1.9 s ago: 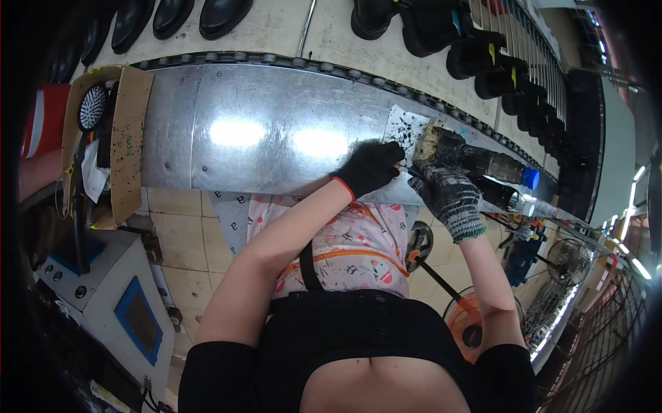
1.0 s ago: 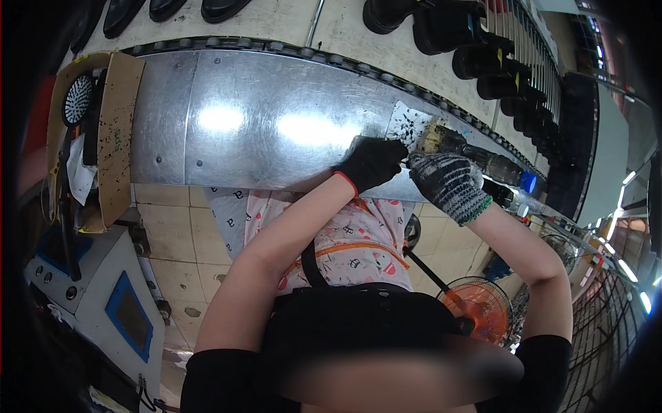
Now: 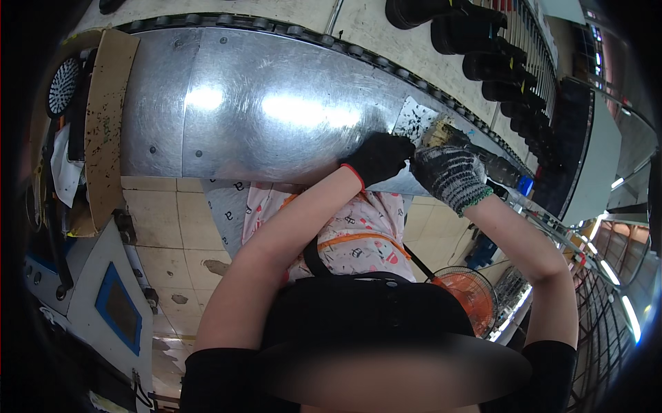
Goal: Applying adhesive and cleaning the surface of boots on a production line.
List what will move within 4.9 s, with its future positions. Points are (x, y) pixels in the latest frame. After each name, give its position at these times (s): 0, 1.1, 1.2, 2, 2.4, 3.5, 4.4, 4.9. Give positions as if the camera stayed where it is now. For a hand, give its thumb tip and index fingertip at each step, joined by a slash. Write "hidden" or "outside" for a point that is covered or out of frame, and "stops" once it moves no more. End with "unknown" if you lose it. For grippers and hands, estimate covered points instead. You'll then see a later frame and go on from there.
left hand: (401, 165)/(406, 153) (404, 169)/(406, 156) (404, 168)/(406, 155) (404, 166)/(406, 155) (393, 148)/(396, 135) (352, 297)/(352, 254) (79, 190)/(71, 183) (167, 129)/(171, 129)
right hand: (425, 163)/(428, 165) (425, 162)/(428, 162) (425, 162)/(428, 161) (421, 166)/(427, 164) (420, 176)/(430, 158) (459, 228)/(461, 211) (358, 179)/(353, 144) (349, 199)/(348, 166)

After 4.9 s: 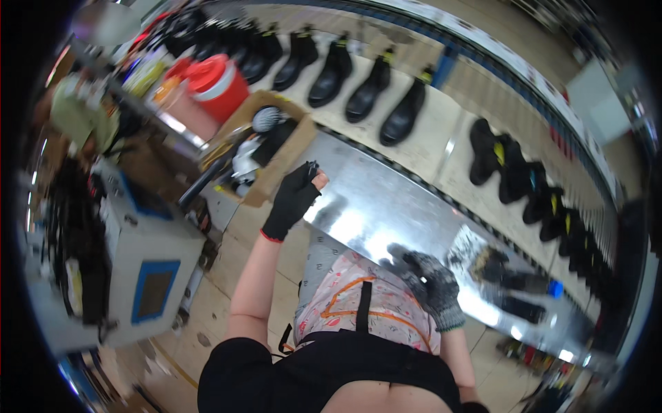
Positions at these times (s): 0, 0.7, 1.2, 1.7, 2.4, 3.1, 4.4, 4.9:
black-stained syringe barrel: hidden (470, 285) (451, 275) (441, 268) (441, 265) (440, 265) (446, 286) (451, 289)
left hand: (323, 180)/(323, 184) (438, 244)/(441, 238) (438, 241)/(437, 242) (433, 242)/(432, 243) (431, 241)/(430, 240) (426, 245)/(427, 241) (439, 295)/(437, 278) (448, 292)/(425, 298)
right hand: (406, 273)/(411, 249) (460, 299)/(455, 293) (443, 299)/(460, 279) (438, 299)/(454, 274) (440, 294)/(454, 270) (448, 297)/(457, 273) (461, 291)/(462, 283) (470, 292)/(470, 278)

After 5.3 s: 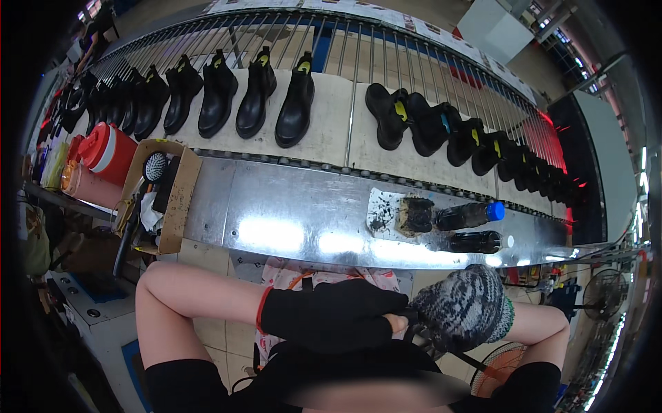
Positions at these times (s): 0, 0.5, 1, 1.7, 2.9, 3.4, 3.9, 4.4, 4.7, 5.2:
black-stained syringe barrel: (408, 317) (360, 184) (357, 189) (342, 201) (354, 287) (359, 217) (362, 216) (346, 211) (335, 214) (353, 243)
clear syringe plunger: hidden (362, 224) (372, 213) (361, 225) (401, 285) (368, 227) (373, 235) (373, 235) (373, 235) hidden
plastic bottle with blue cap: (469, 216) (469, 216) (469, 216) (469, 216) (469, 216) (469, 216) (469, 216) (469, 216) (470, 211) (450, 240)
left hand: (398, 322)/(393, 320) (356, 180)/(370, 196) (342, 162)/(346, 167) (335, 184)/(333, 169) (353, 291)/(346, 269) (363, 216)/(362, 219) (367, 219)/(370, 213) (353, 217)/(357, 213) (346, 221)/(350, 218) (385, 242)/(391, 205)
right hand: (424, 324)/(409, 312) (385, 217)/(402, 184) (363, 225)/(377, 199) (361, 236)/(355, 223) (427, 314)/(426, 283) (368, 229)/(379, 215) (426, 234)/(446, 224) (434, 225)/(458, 228) (439, 207)/(463, 212) (414, 244)/(448, 216)

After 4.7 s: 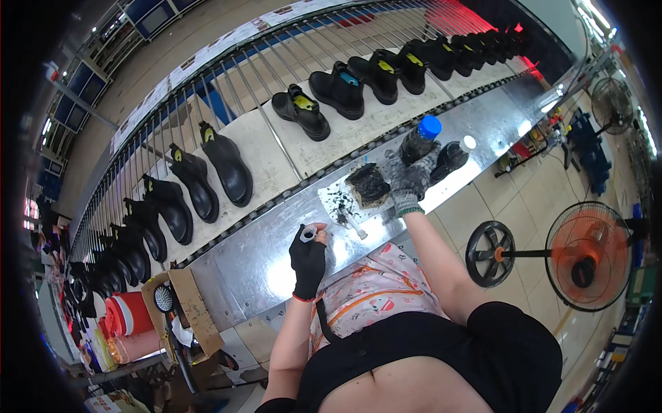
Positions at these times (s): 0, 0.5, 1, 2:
black-stained syringe barrel: (308, 234) (316, 261) (286, 268) (278, 248)
plastic bottle with blue cap: (419, 141) (386, 202) (341, 244) (311, 233)
left hand: (321, 233)/(323, 228) (346, 239)/(327, 204) (324, 254)/(297, 224) (311, 247)/(284, 205)
right hand: (393, 157)/(419, 144) (380, 217)/(389, 170) (441, 145)/(456, 124) (323, 268)/(305, 201)

